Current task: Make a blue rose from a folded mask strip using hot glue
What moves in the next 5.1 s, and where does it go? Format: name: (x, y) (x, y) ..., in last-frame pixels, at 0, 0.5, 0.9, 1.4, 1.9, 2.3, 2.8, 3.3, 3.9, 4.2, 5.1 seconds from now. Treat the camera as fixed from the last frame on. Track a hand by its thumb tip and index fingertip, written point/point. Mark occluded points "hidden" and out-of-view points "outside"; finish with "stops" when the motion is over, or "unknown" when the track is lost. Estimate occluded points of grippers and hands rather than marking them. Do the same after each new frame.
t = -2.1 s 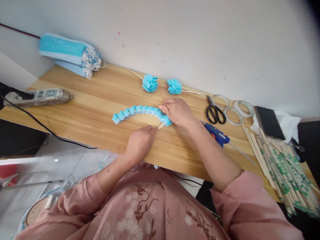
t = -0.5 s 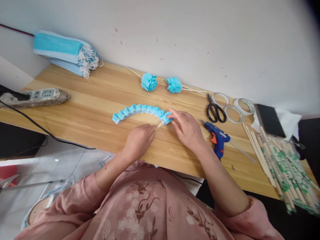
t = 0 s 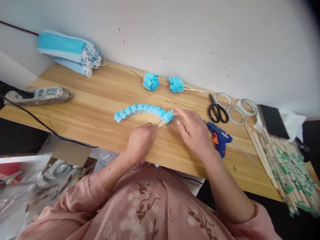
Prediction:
pleated blue mask strip on a wooden stick: (153, 110) (152, 110) (151, 110) (151, 110) (151, 111) (150, 111) (150, 111) (151, 118) (150, 118) (151, 119) (153, 119)
left hand: (154, 130)/(155, 133) (154, 130)/(154, 135) (153, 131)/(153, 133) (153, 130)/(153, 134) (151, 133)/(152, 135) (151, 132)/(152, 135) (149, 133)/(150, 135) (147, 141)/(150, 141) (146, 142)/(148, 144) stops
right hand: (179, 121)/(171, 107) (176, 123)/(169, 108) (168, 121)/(158, 108) (167, 121)/(156, 109) (165, 122)/(153, 109) (166, 115)/(157, 102) (166, 123)/(157, 111) (165, 132)/(154, 119) (163, 132)/(153, 120) (175, 126)/(168, 115) (220, 147)/(220, 145)

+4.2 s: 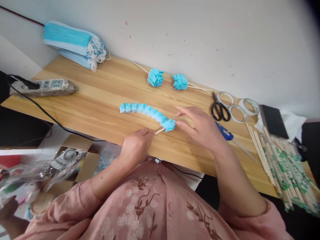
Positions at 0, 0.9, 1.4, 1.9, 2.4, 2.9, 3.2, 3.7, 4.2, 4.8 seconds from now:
blue hot glue gun: (225, 133) (223, 133) (251, 135) (194, 114) (172, 107) (167, 108) (168, 110) (178, 113) (173, 113) (185, 114)
right hand: (179, 121)/(173, 111) (222, 144)/(221, 142) (249, 138)/(233, 129) (192, 116)/(186, 114) (171, 108)/(174, 121) (164, 109)/(170, 118) (165, 110)/(172, 121) (174, 112)/(178, 123) (169, 114)/(176, 122) (179, 113)/(184, 125)

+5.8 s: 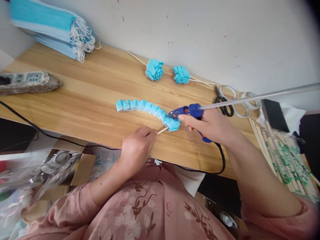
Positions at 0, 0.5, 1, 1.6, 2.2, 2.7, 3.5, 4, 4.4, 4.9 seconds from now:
blue hot glue gun: (189, 113) (224, 123) (228, 135) stops
right hand: (179, 117)/(180, 122) (241, 108)/(211, 124) (234, 131)/(234, 145) (205, 139)/(210, 144) (175, 139)/(173, 140) (160, 132)/(159, 133) (159, 134)/(156, 135) (158, 133)/(156, 134) (159, 132)/(156, 135) (156, 131)/(156, 135)

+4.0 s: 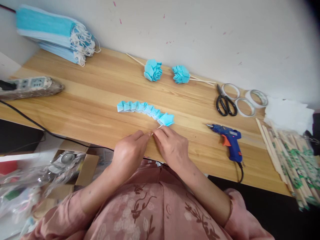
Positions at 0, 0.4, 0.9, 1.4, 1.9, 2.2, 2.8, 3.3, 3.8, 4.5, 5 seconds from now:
pleated blue mask strip on a wooden stick: (154, 112) (153, 112) (153, 111) (152, 111) (152, 111) (152, 112) (153, 115) (152, 114) (157, 120) (160, 122) (160, 122)
blue hot glue gun: (230, 137) (230, 137) (230, 137) (230, 137) (230, 137) (230, 137) (230, 137) (230, 137) (230, 137) (226, 136) (277, 129)
left hand: (146, 138)/(148, 140) (146, 138)/(147, 141) (146, 138)/(148, 141) (145, 137)/(146, 141) (144, 137)/(145, 141) (143, 138)/(146, 141) (143, 140)/(146, 141) (142, 139)/(145, 142) (143, 142)/(146, 143) stops
right hand: (156, 134)/(154, 135) (157, 133)/(155, 136) (155, 133)/(155, 136) (155, 131)/(153, 135) (156, 133)/(149, 130) (157, 137)/(151, 131) (155, 133)/(151, 137) (173, 137)/(169, 127) (242, 143)/(245, 152) (224, 144)/(229, 143) (246, 143)/(260, 139)

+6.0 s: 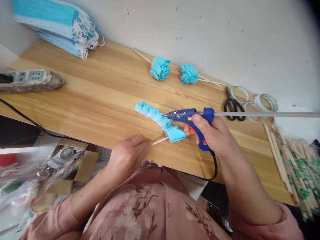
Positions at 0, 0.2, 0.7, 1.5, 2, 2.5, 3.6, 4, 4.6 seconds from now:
blue hot glue gun: (194, 119) (190, 119) (187, 119) (199, 127) (197, 126) (203, 118) (179, 108) (177, 103) (169, 101)
right hand: (190, 114)/(186, 128) (186, 114)/(185, 127) (181, 115)/(185, 131) (189, 122)/(191, 135) (188, 122)/(193, 134) (194, 113)/(193, 126) (172, 109)/(178, 119) (168, 100)/(174, 116) (158, 100)/(170, 116)

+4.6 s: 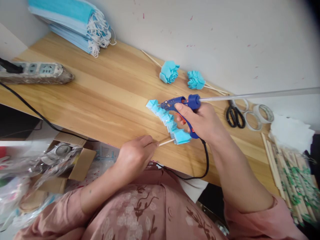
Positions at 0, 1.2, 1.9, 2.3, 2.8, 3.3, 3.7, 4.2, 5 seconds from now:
blue hot glue gun: (185, 105) (175, 101) (182, 99) (235, 118) (255, 157) (247, 152) stops
right hand: (171, 103)/(179, 119) (162, 98)/(171, 115) (172, 96)/(174, 109) (272, 104)/(220, 115) (244, 157)/(245, 161) (262, 161)/(261, 173) (188, 148)/(183, 144) (180, 139)/(177, 133) (177, 134)/(172, 130)

